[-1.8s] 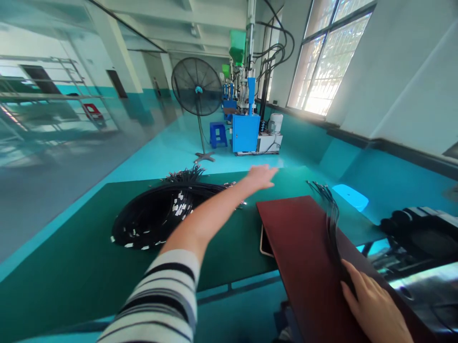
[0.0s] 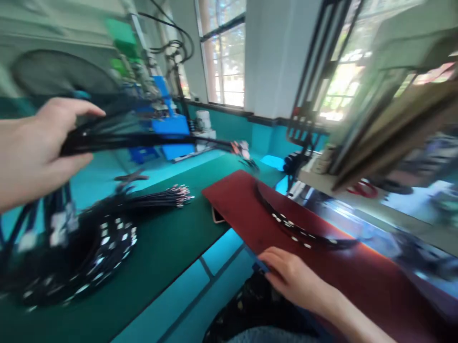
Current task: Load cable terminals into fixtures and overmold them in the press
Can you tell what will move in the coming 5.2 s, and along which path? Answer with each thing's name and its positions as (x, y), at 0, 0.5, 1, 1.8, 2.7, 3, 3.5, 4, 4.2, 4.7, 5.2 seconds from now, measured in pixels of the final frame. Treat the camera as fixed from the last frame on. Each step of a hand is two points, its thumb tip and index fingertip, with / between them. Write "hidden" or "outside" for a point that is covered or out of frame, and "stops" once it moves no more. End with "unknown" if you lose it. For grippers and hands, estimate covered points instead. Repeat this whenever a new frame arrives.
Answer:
black cable bundle with metal terminals: hidden (281, 232) (293, 256) (289, 209) (291, 204) (296, 207) (293, 212) (291, 210) (292, 211) stops
right hand: (271, 274)/(257, 264) outside/(361, 321) outside outside/(452, 317) outside outside outside outside outside outside outside

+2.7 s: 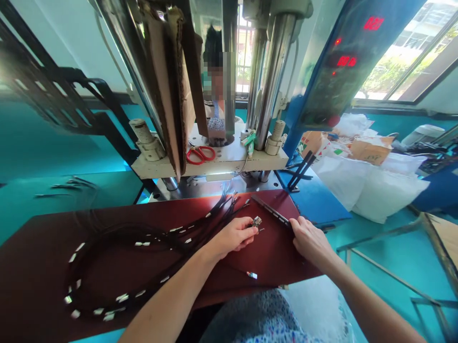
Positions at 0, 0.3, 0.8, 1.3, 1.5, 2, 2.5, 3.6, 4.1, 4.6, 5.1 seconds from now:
black cable bundle with metal terminals: (111, 233) (113, 236) (124, 239) (123, 237) (124, 237) (125, 238) (124, 238) (119, 239) stops
dark metal fixture bar: (278, 215) (277, 221) (273, 218) (272, 216) (269, 215) (273, 218) (272, 219) (269, 217) stops
left hand: (260, 229)/(254, 233) (261, 230)/(254, 230) (271, 248)/(272, 256) (268, 246)/(267, 252) (269, 246)/(268, 254) (264, 233)/(262, 231) (272, 239)/(263, 238) (266, 228)/(265, 230) (270, 233)/(265, 236) (266, 232)/(260, 238) (259, 220)/(260, 218)
right hand: (302, 235)/(294, 228) (284, 240)/(286, 239) (278, 225)/(269, 232) (275, 227)/(269, 236) (274, 228)/(270, 238) (279, 226)/(271, 231) (278, 227)/(268, 232) (274, 228)/(266, 233) (274, 229)/(267, 221) (272, 231)/(267, 216) (274, 228)/(270, 215)

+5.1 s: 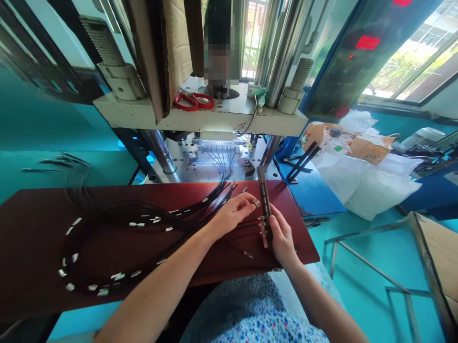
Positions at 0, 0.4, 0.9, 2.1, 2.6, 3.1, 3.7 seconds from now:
left hand: (257, 207)/(258, 206) (259, 211)/(253, 218) (260, 211)/(252, 217) (255, 202)/(248, 211) (255, 201)/(251, 210) (247, 195)/(248, 198) (250, 198)/(244, 205)

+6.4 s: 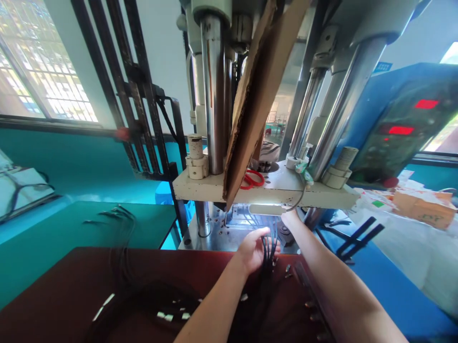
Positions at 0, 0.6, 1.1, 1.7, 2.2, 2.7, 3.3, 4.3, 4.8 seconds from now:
black cable bundle with white labels: (182, 313) outside outside outside outside outside outside (142, 218) (142, 217)
dark metal fixture bar: hidden (310, 232) outside outside stops
white plastic molding runner: hidden (321, 268) (352, 300) (357, 300) outside hidden hidden hidden hidden
left hand: (268, 228)/(271, 232) (342, 331)/outside outside outside outside outside outside (82, 166)/(91, 167) (96, 183)/(103, 184)
right hand: (278, 191)/(274, 198) (329, 231)/(323, 233) outside (391, 338)/(377, 328) outside outside outside (244, 330)/(227, 331) (198, 277)/(180, 263)

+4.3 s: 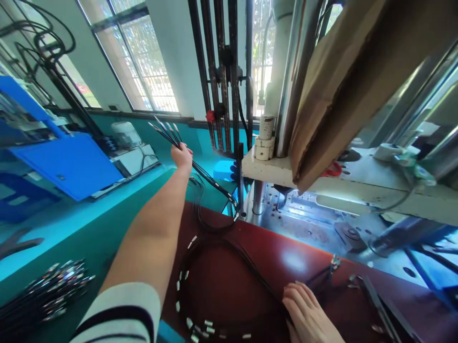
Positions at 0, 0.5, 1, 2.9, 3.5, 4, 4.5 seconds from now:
black cable bundle with white labels: (218, 189) (218, 189) (220, 195) (206, 213) stops
black cable bundle with metal terminals: (218, 240) (218, 240) (218, 240) (218, 240) (232, 260) (241, 270) (246, 273)
dark metal fixture bar: (379, 307) (379, 307) hidden outside outside outside outside
left hand: (180, 145)/(185, 146) (186, 158)/(190, 159) (205, 195)/(196, 184) unknown
right hand: (298, 313)/(281, 304) (257, 248)/(243, 232) (220, 227)/(217, 225) outside outside outside outside

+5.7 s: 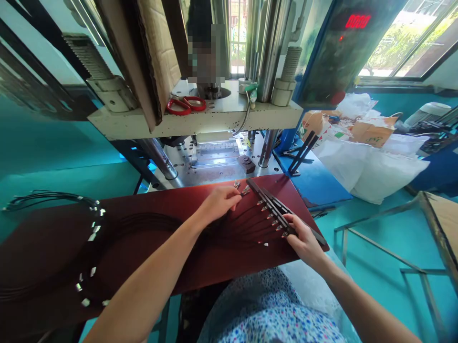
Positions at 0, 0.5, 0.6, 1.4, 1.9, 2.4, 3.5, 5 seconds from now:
black cable bundle with metal terminals: (143, 221) (145, 218) (145, 217) (149, 224) (149, 220) (150, 218) (156, 221) (146, 197)
dark metal fixture bar: (272, 209) (274, 198) (276, 199) (274, 215) (274, 213) (273, 214) (263, 201) hidden
left hand: (239, 196)/(239, 200) (262, 249)/(264, 246) (263, 258)/(267, 250) (251, 217)/(246, 215) (259, 203)/(258, 208) (256, 205)/(255, 207) (254, 196)/(249, 205) (192, 184)/(190, 189)
right hand: (289, 235)/(280, 221) (289, 232)/(283, 213) (290, 234)/(284, 214) (289, 248)/(284, 226) (289, 245)/(281, 219) (289, 247)/(281, 220) (288, 231)/(272, 212) unknown

